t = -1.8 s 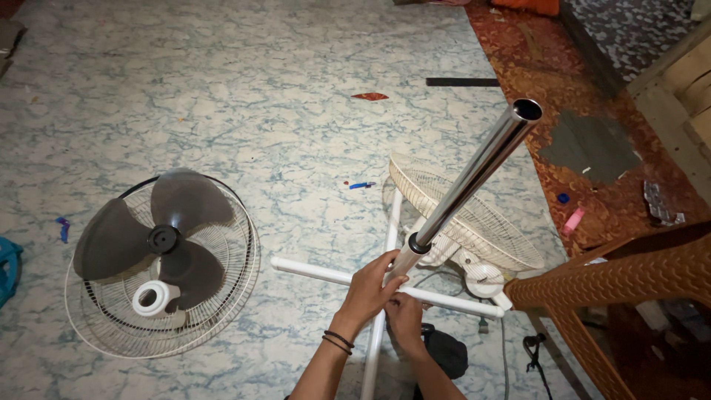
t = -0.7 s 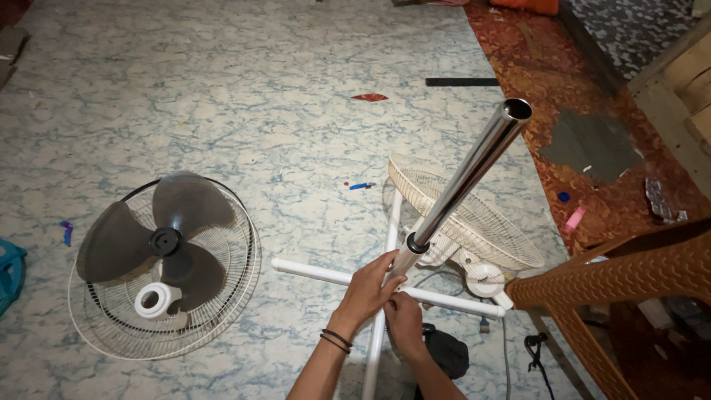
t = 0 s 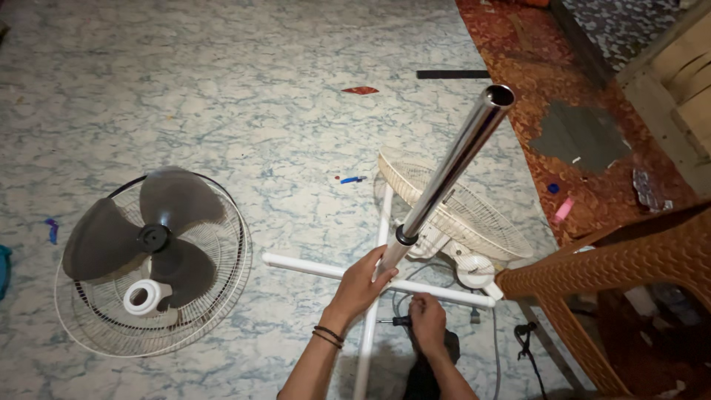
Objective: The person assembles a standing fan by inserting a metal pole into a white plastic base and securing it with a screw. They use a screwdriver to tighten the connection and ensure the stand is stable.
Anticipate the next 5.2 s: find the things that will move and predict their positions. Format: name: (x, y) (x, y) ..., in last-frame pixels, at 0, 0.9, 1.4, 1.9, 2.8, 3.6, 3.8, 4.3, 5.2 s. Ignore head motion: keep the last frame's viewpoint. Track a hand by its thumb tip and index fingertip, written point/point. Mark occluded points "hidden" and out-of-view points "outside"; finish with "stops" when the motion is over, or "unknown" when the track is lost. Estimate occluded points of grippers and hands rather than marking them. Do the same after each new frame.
chrome and white fan pole: (437, 189) (414, 190) (411, 191) (411, 191) (413, 191) (419, 193) (420, 192) (422, 193) (429, 197)
small metal screw: hidden hidden (404, 292) (405, 287) (392, 279) (392, 280) hidden hidden hidden
right hand: (413, 299)/(415, 296) (400, 306)/(400, 309) (402, 294)/(403, 292) (403, 288)/(404, 284) (392, 281)/(392, 275) (391, 282)/(392, 278) stops

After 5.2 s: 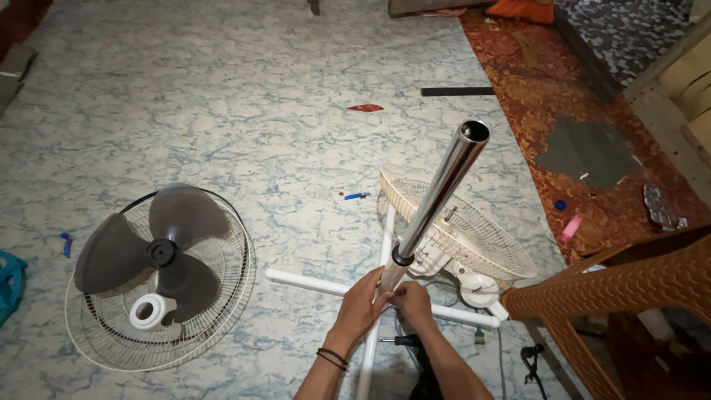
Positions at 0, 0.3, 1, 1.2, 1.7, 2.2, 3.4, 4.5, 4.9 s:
chrome and white fan pole: (428, 213) (424, 212) (423, 209) (425, 210) (423, 210) (419, 212) (417, 213) (430, 210) (439, 225)
left hand: (390, 294)/(384, 266) (389, 294)/(384, 267) (389, 290)/(382, 264) (388, 291)/(383, 265) (388, 292)/(382, 266) (390, 293)/(383, 267) (391, 293)/(382, 267) (348, 301)/(347, 280) (345, 302)/(348, 286)
right hand: (388, 296)/(395, 297) (390, 297)/(392, 295) (392, 299)/(393, 294) (392, 299)/(394, 298) (392, 297)/(394, 297) (390, 297)/(392, 295) (391, 302)/(397, 303) (402, 294)/(404, 295) (402, 298)/(407, 302)

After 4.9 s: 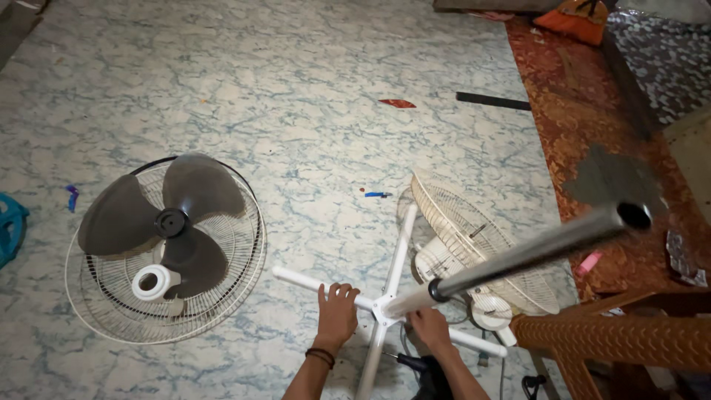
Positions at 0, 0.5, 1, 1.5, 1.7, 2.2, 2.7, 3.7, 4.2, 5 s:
chrome and white fan pole: (500, 267) (502, 275) (502, 275) (502, 275) (502, 275) (454, 261) (438, 247) (357, 213) (386, 212) (388, 214)
white cross-shaped fan base: (386, 310) (388, 315) (388, 315) (388, 315) (388, 315) (376, 315) (377, 310) (357, 302) stops
left hand: (352, 306)/(358, 290) (375, 292)/(378, 285) (385, 293)/(388, 286) (373, 281)/(369, 282) (359, 303)/(360, 308) (368, 369)/(365, 355) (358, 361)/(359, 342) (327, 339)/(327, 327) (347, 334)/(342, 336) (380, 342)/(384, 327)
right hand: (409, 309)/(412, 313) (413, 316)/(414, 311) (419, 315)/(416, 317) (424, 314)/(428, 314) (428, 324)/(430, 311) (443, 355)/(443, 334) (438, 366)/(440, 344) (412, 372)/(412, 351) (407, 364)/(408, 347) (387, 342)/(376, 340)

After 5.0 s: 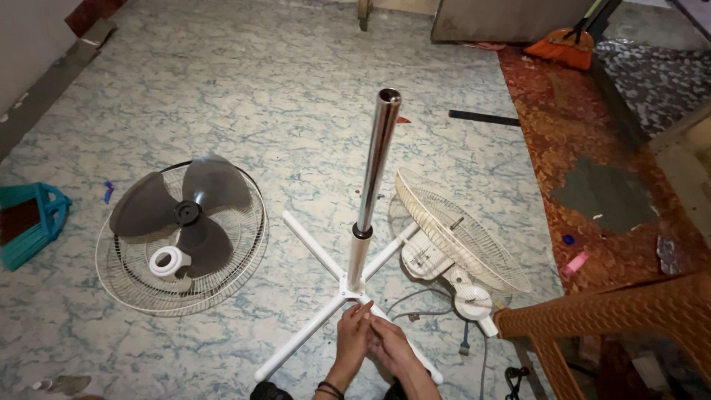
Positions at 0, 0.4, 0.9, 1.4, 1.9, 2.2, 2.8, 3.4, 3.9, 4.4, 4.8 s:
chrome and white fan pole: (370, 196) (370, 196) (383, 204) (383, 210) (382, 212) (383, 214) (384, 212) stops
small metal screw: (370, 316) (364, 308) (371, 279) hidden hidden hidden hidden hidden hidden hidden hidden
left hand: (366, 314)/(371, 304) (359, 307)/(355, 295) (367, 269)/(359, 254) stops
right hand: (374, 320)/(365, 318) (373, 307)/(365, 308) (376, 278)/(376, 277) (371, 269)/(371, 271) (370, 268)/(369, 271) (370, 271)/(368, 273) (369, 272)/(366, 271) (367, 276)/(365, 272) (361, 276)/(359, 268) (359, 276)/(360, 273) (360, 278)/(360, 275)

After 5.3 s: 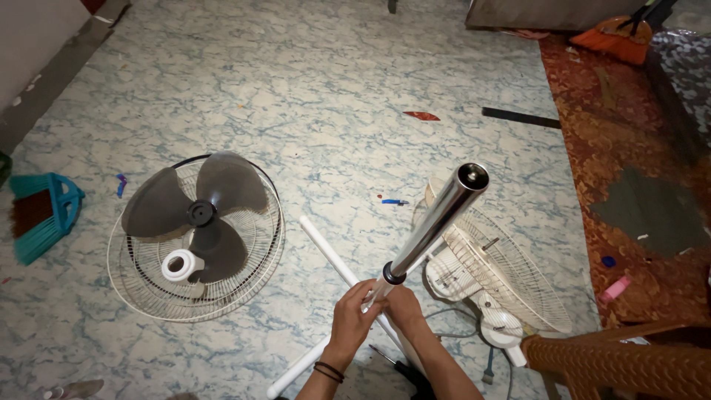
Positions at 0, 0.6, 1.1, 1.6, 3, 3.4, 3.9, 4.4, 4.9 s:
chrome and white fan pole: (419, 241) (419, 240) (409, 242) (405, 243) (403, 240) (405, 254) (397, 246) stops

